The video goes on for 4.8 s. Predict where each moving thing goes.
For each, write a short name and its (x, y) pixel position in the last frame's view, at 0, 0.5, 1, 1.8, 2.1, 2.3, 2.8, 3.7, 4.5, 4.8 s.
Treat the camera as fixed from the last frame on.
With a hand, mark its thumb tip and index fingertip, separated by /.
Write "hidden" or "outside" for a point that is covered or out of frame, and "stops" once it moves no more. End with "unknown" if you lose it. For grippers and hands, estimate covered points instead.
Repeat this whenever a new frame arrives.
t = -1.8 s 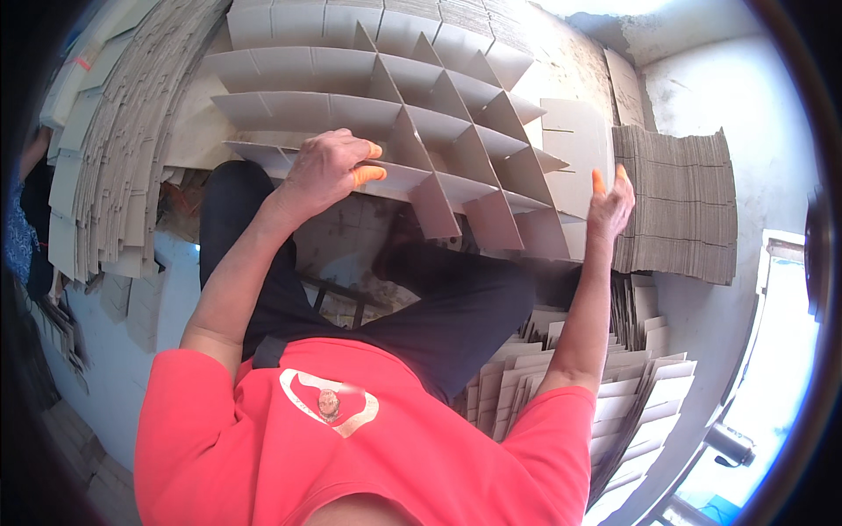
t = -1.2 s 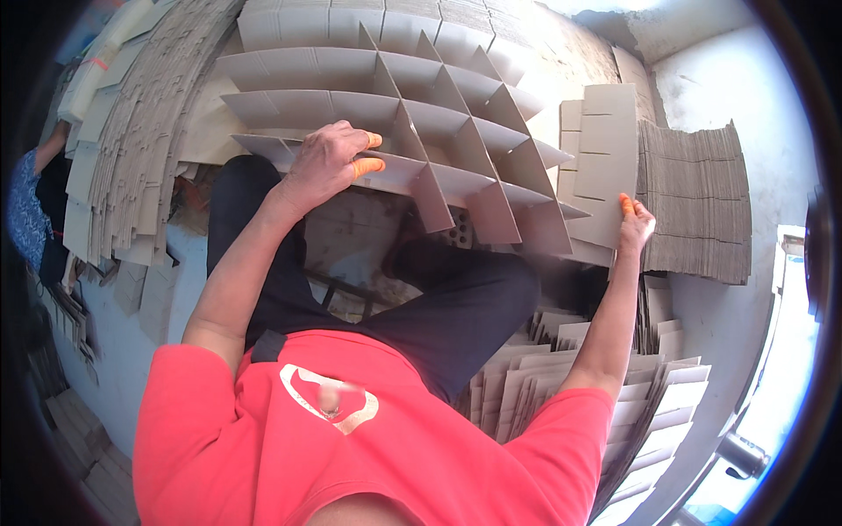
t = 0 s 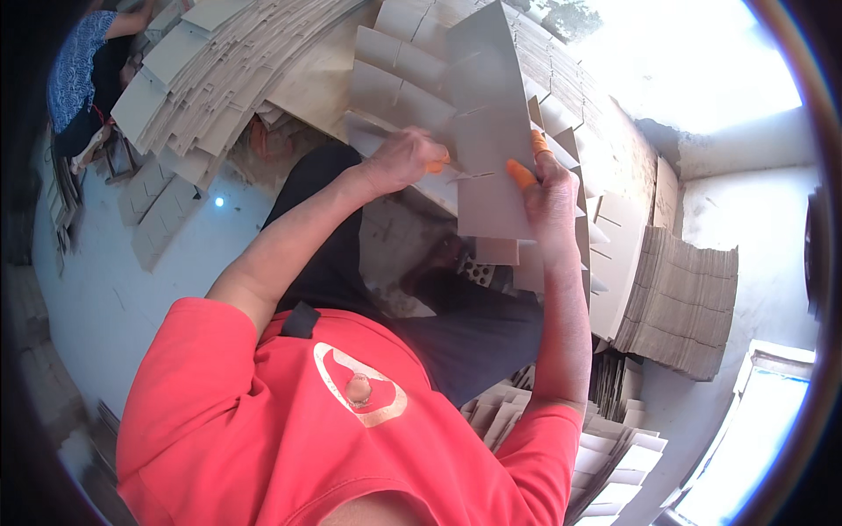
cardboard divider grid: (434, 116) (431, 109) (473, 122) (504, 161) (501, 163) (507, 164) (501, 157) (521, 169) (516, 134) (515, 132)
short slotted cardboard strip: (491, 125) (481, 119) (466, 127) (450, 143) (449, 142) (454, 144) (454, 141) hidden hidden hidden
short slotted cardboard strip: (616, 263) (616, 263) (616, 263) (616, 263) (634, 247) (635, 253) (677, 234) (432, 93) (402, 77) (399, 80)
left hand: (437, 168)/(437, 160) (438, 164)/(441, 162) (442, 167)/(445, 162) (424, 162)/(437, 132) (422, 160)/(432, 135) (429, 161)/(433, 135) (404, 149)/(406, 117) (395, 140)/(399, 130) stops
right hand: (517, 166)/(532, 132) (512, 171)/(523, 134) (487, 154)/(487, 143) (602, 286)/(626, 290) (612, 278)/(619, 289) (635, 275)/(631, 291) (674, 259)/(673, 277) (467, 117)/(484, 74) (444, 104)/(453, 71) (447, 115)/(456, 77)

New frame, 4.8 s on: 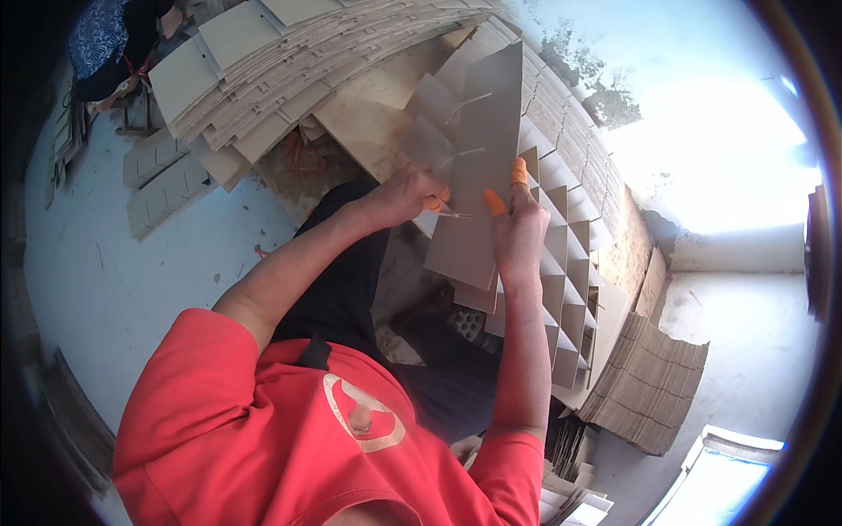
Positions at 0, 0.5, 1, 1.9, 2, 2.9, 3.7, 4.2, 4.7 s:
cardboard divider grid: (553, 230) (538, 224) (518, 218) (486, 266) (488, 273) outside (293, 12) stops
short slotted cardboard strip: (480, 168) (471, 171) (458, 176) hidden hidden hidden hidden hidden hidden
short slotted cardboard strip: hidden hidden hidden (584, 314) (584, 314) (584, 314) (561, 306) (606, 316) (599, 207)
left hand: (435, 200)/(444, 197) (435, 205)/(444, 197) (438, 203)/(449, 195) (455, 200)/(460, 197) (457, 213)/(463, 211) (313, 9)/outside (394, 184)/(389, 158) (492, 261)/(494, 210) (529, 246)/(520, 241)
right hand: (497, 198)/(516, 163) (481, 193)/(497, 155) (462, 195)/(463, 193) (599, 283)/(607, 272) (606, 314)/(625, 311) (556, 329)/(579, 330) (506, 331)/(529, 325) (587, 336)/(584, 323) (530, 319)/(538, 291)

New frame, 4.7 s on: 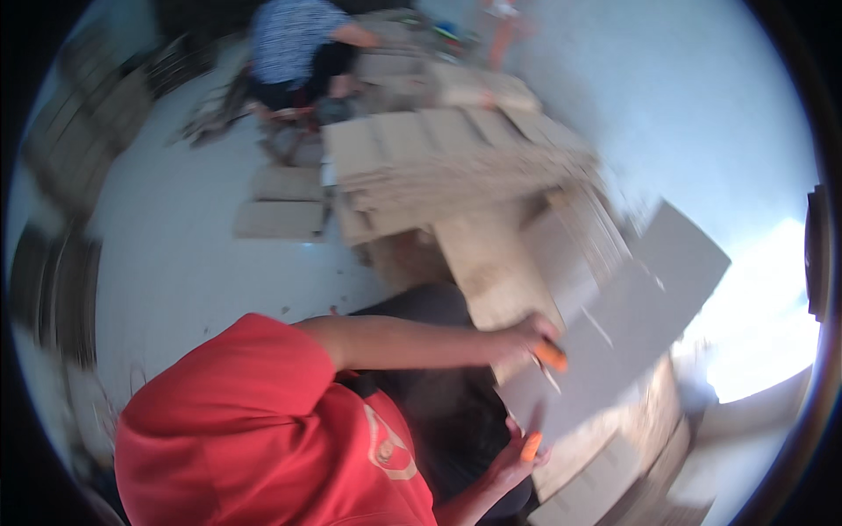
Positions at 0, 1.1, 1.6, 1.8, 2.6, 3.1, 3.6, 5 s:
short slotted cardboard strip: (618, 329) (666, 391) (657, 382) (652, 389) (657, 385) (655, 387) (643, 401) (645, 397)
long slotted cardboard strip: hidden (582, 307) (572, 319) (567, 324) (555, 374) (550, 378) (538, 380) (521, 391)
long slotted cardboard strip: hidden hidden hidden hidden (582, 306) (582, 315) (588, 328) (556, 370)
long slotted cardboard strip: hidden hidden hidden hidden hidden hidden (607, 309) (584, 315)
left hand: (561, 364)/(555, 361) (613, 349)/(620, 348) (595, 372)/(594, 372) (594, 389)/(593, 391) (611, 347)/(623, 343) (615, 360)/(617, 360) (614, 390)/(616, 386) (616, 352)/(619, 349)
right hand: (545, 431)/(559, 416) (617, 432)/(642, 437) (606, 428)/(634, 425) (602, 431)/(629, 425) (594, 436)/(621, 428) (593, 434)/(619, 426) (576, 444)/(605, 431) (553, 454)/(590, 447)

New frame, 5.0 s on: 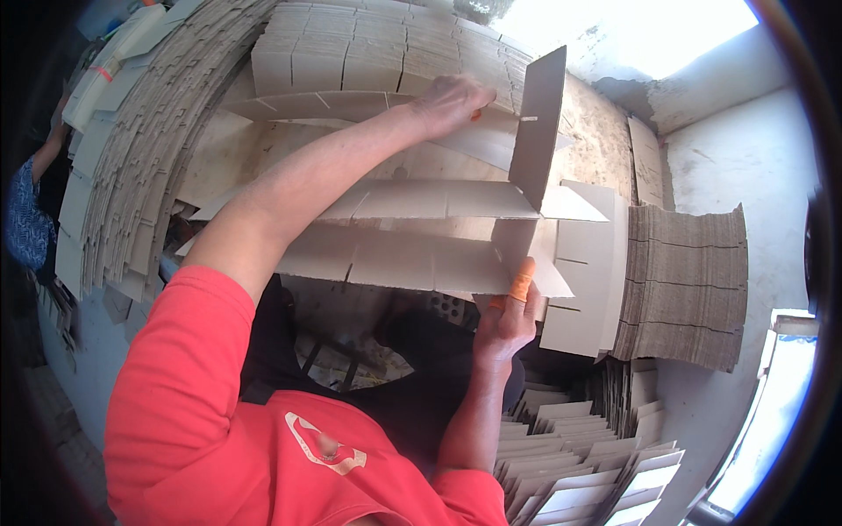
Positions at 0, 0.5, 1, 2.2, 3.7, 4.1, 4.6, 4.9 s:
short slotted cardboard strip: (533, 171) (516, 190) (504, 211) (508, 231) hidden hidden hidden hidden
long slotted cardboard strip: (382, 259) (376, 271) (376, 279) (402, 263) (375, 260) stops
long slotted cardboard strip: (401, 200) (390, 216) (385, 230) (409, 213) (369, 208) (373, 211) (368, 201) (371, 190)
long slotted cardboard strip: (388, 108) (391, 125) (374, 148) (403, 151) (356, 162) (353, 165) (346, 153) (342, 134)
short slotted cardboard strip: (579, 270) (579, 270) (579, 270) (579, 270) (497, 229) (498, 233) (484, 222) (479, 224)
left hand: (472, 111)/(471, 105) (477, 135)/(475, 128) (455, 154)/(457, 148) (368, 138)/(376, 130) (365, 259)/(346, 247) (367, 260)/(344, 246) (398, 152)/(396, 137) (399, 134)/(390, 132)
right hand: (494, 288)/(528, 258) (491, 303)/(519, 270) (506, 325)/(524, 285) (588, 288)/(612, 284) (524, 291)/(551, 231) (525, 295)/(546, 237) (517, 288)/(536, 233) (514, 287)/(528, 228)

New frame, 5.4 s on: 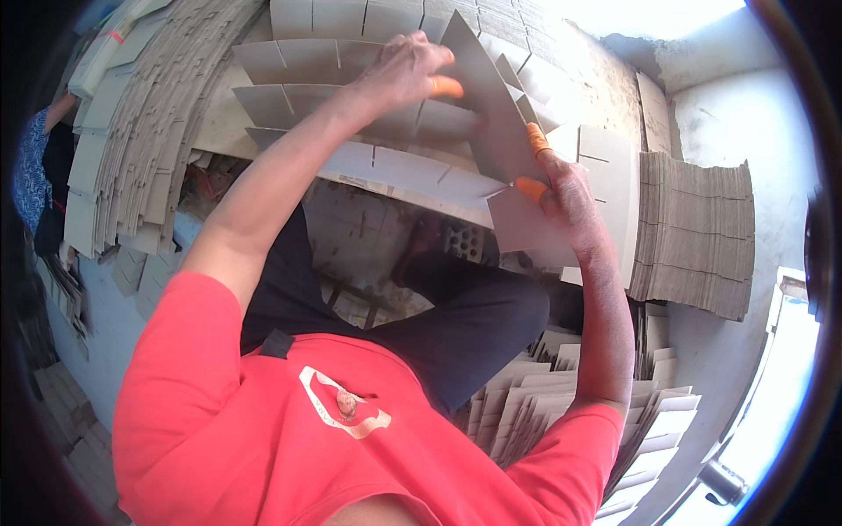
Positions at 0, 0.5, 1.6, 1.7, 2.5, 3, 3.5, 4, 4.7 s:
short slotted cardboard strip: (529, 116) (537, 119) (544, 172) (546, 173) (543, 171) (543, 170) hidden hidden (532, 144)
long slotted cardboard strip: (401, 171) (399, 169) (432, 184) (433, 185) (424, 186) (419, 185) (410, 176) (408, 173) (396, 170)
long slotted cardboard strip: (401, 121) (389, 114) (425, 125) (426, 126) (415, 123) (406, 120) (391, 115) (387, 114) (381, 111)
long slotted cardboard strip: (375, 63) (391, 66) (425, 77) (425, 79) (405, 73) (397, 72) (386, 69) (377, 65) (366, 65)
short slotted cardboard strip: (500, 138) (504, 137) (486, 154) (487, 154) (489, 153) (487, 154) hidden hidden (478, 117)
short slotted cardboard strip: (605, 197) (605, 197) (599, 207) (601, 206) (616, 202) (677, 157) (474, 122) (464, 119) (417, 125)
left hand: (446, 89)/(440, 80) (441, 171)/(439, 165) (422, 178)/(421, 152) (422, 177)/(420, 151) (415, 176)/(411, 151) (406, 175)/(399, 152) (395, 169)/(394, 159) (399, 166)/(394, 158) (403, 165)/(401, 159)
right hand: (531, 181)/(530, 132) (518, 188)/(527, 148) (599, 241)/(620, 247) (599, 239)/(617, 247) (638, 224)/(641, 238) (682, 202)/(684, 210) (521, 156)/(534, 161) (512, 144)/(522, 133) (460, 156)/(453, 133)

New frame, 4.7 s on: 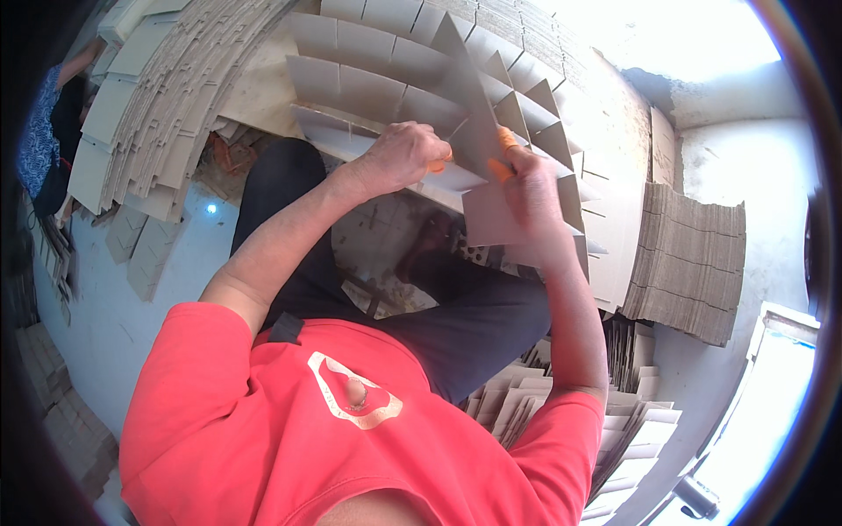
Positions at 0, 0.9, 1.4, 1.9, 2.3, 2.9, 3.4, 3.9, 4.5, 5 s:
short slotted cardboard strip: (563, 164) (571, 196) (574, 194) (571, 194) hidden hidden hidden (556, 163) (572, 190) (576, 196)
long slotted cardboard strip: (434, 168) (459, 184) (458, 182) (446, 177) (421, 167) (413, 160) (408, 156) (415, 156) (454, 181) (456, 183)
long slotted cardboard strip: (428, 110) (467, 129) (467, 129) (450, 126) (409, 110) (392, 100) (393, 95) (398, 96) (452, 122) (460, 127)
long slotted cardboard strip: (421, 63) (469, 87) (467, 85) (448, 78) (404, 60) (381, 51) (380, 49) (382, 48) (449, 74) (459, 80)
short slotted cardboard strip: (516, 131) (524, 175) (525, 173) (525, 173) hidden hidden hidden (516, 147) (527, 170) (529, 174)
short slotted cardboard strip: (476, 131) (470, 150) (472, 148) (471, 143) hidden hidden hidden (468, 155) (474, 148) (477, 148)
short slotted cardboard strip: (609, 230) (606, 229) (621, 224) (671, 203) (509, 95) (415, 91) (410, 82) (399, 102) (422, 119) (430, 123)
short slotted cardboard strip: hidden hidden hidden (611, 212) (611, 212) (611, 212) (611, 212) (611, 212) (611, 212) (636, 211)
left hand: (441, 165)/(439, 159) (430, 164)/(438, 150) (437, 165)/(440, 151) (400, 149)/(403, 124) (379, 144)/(375, 135) (385, 141)/(381, 133) (389, 142)/(385, 133) (390, 144)/(387, 136) (378, 143)/(381, 131) (376, 139)/(381, 126)
right hand: (497, 165)/(494, 143) (602, 263)/(622, 265) (627, 253)/(633, 265) (675, 238)/(673, 240) (558, 147)/(573, 160) (480, 123)/(487, 78) (471, 126)/(479, 123) (445, 135)/(438, 118) (612, 226)/(642, 226) (624, 255)/(633, 262)

